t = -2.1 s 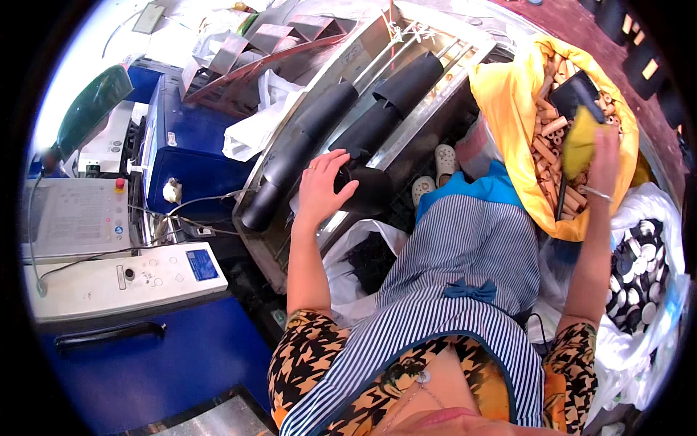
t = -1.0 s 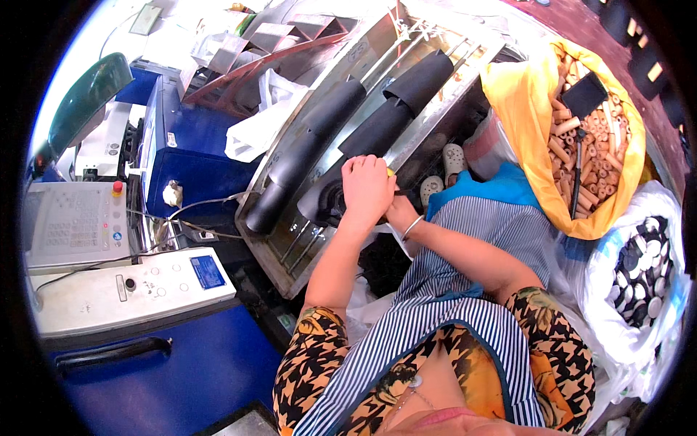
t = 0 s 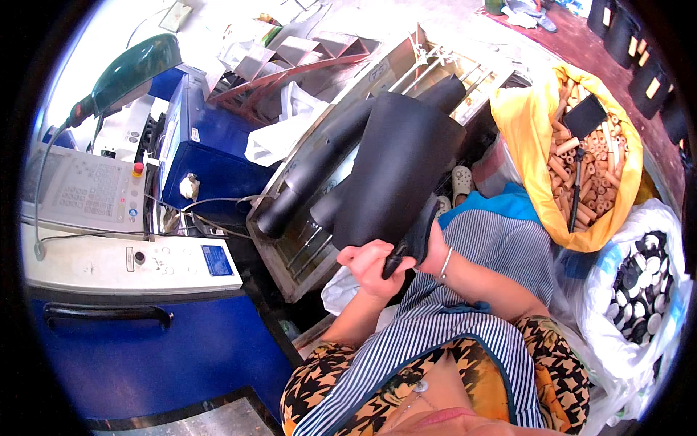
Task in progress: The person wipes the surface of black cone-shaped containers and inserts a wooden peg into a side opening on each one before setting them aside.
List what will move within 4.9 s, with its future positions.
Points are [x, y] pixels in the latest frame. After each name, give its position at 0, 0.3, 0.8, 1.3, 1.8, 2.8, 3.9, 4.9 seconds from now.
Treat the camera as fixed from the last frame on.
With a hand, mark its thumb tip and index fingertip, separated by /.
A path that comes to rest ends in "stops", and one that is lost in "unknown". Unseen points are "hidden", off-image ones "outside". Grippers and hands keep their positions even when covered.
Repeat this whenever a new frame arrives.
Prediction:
black cone-shaped container: [394, 174] [401, 205] [463, 222] [506, 231] [503, 233] [509, 229] [468, 216] [434, 186]
yellow and gray wiping cloth: [420, 231] [448, 142] [536, 244] [598, 165] [590, 186] stops
wooden peg: hidden hidden hidden hidden [553, 198] [469, 261] [429, 199] [415, 218]
left hand: [415, 258]/[383, 248] [328, 220]/[346, 216] [389, 209]/[389, 212] [451, 227]/[453, 229] [428, 207]/[452, 237] [445, 230]/[457, 252] [425, 218]/[422, 201] [424, 213]/[429, 216]
right hand: [417, 197]/[389, 197] [455, 153]/[427, 148] [512, 223]/[508, 224] [573, 177]/[576, 170] [558, 211]/[560, 192] [471, 269]/[477, 261] [614, 314]/[620, 314] [497, 226]/[500, 197]

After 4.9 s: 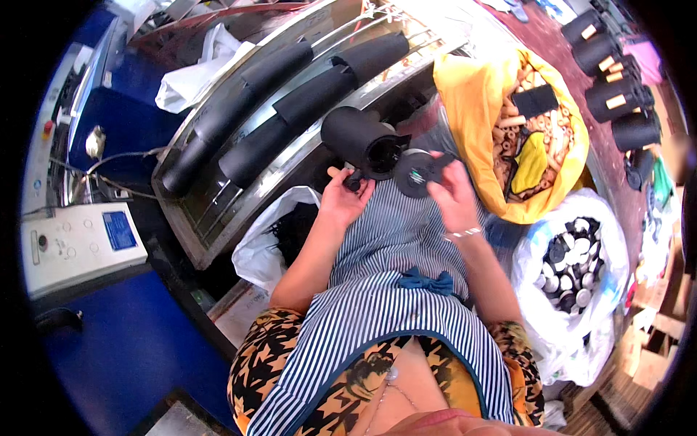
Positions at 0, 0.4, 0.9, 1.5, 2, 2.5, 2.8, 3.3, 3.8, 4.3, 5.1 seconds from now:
black cone-shaped container: [358, 140] [349, 136] [339, 140] [351, 134] [354, 128] [413, 176] [419, 187] [409, 178] [409, 172] [362, 182] [357, 189]
wooden peg: [334, 173] [331, 173] [331, 175] [334, 171] [341, 169] [370, 162] [383, 169] [365, 158] [363, 152] [312, 161] [319, 168]
round black and white lid: [417, 173] [353, 159] [350, 157] [344, 146] [412, 155] hidden hidden hidden hidden hidden hidden
black base disc: hidden hidden hidden hidden hidden hidden hidden hidden [501, 262] [464, 219] [435, 185]
left hand: [345, 168]/[350, 172] [348, 169]/[354, 170] [349, 168]/[356, 169] [350, 165]/[358, 167] [371, 167]/[368, 165] [365, 182]/[377, 161] [376, 190]/[389, 172] [361, 182]/[368, 162] [345, 168]/[343, 148] [298, 178]/[293, 164] [294, 184]/[295, 169]
right hand: [431, 187]/[436, 157] [400, 178]/[387, 146] [399, 179]/[383, 136] [365, 205]/[377, 144] [415, 154]/[421, 156] [480, 271]/[476, 269] [463, 328]/[469, 329] [441, 336]/[457, 327] [498, 272]/[516, 257] [461, 240]/[463, 220] [441, 217]/[444, 174]

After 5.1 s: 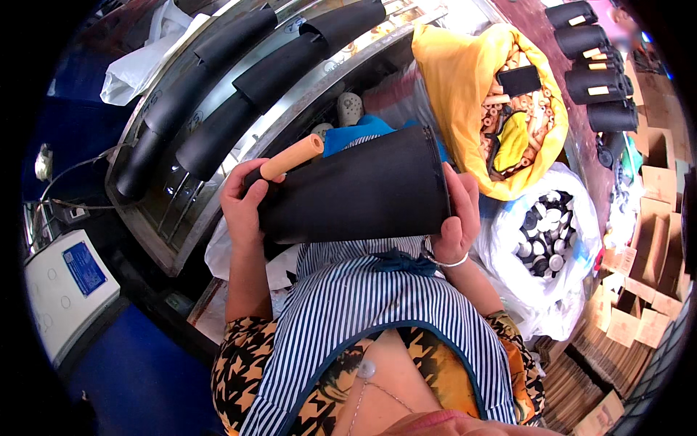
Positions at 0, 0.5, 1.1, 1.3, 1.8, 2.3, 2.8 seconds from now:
black cone-shaped container: [354, 191] [370, 173] [421, 219] [472, 213] [616, 136] [593, 87] [596, 80]
wooden peg: [292, 157] [311, 132] [463, 280] [483, 247] [612, 169] [589, 101] [592, 76]
round black and white lid: hidden hidden [389, 250] [481, 220] [647, 141] [620, 90] [621, 78]
black base disc: [439, 180] [454, 153] [461, 188] hidden hidden hidden hidden
left hand: [265, 180]/[264, 161] [296, 169]/[297, 157] [414, 274]/[427, 272] [447, 256]/[465, 235] [397, 161]/[402, 146] [380, 165]/[383, 155] [380, 161]/[381, 154]
right hand: [448, 217]/[446, 166] [457, 164]/[435, 144] [453, 158]/[440, 156] [460, 234]/[452, 214] [614, 157]/[603, 154] [594, 96]/[590, 95] [527, 77]/[542, 66]

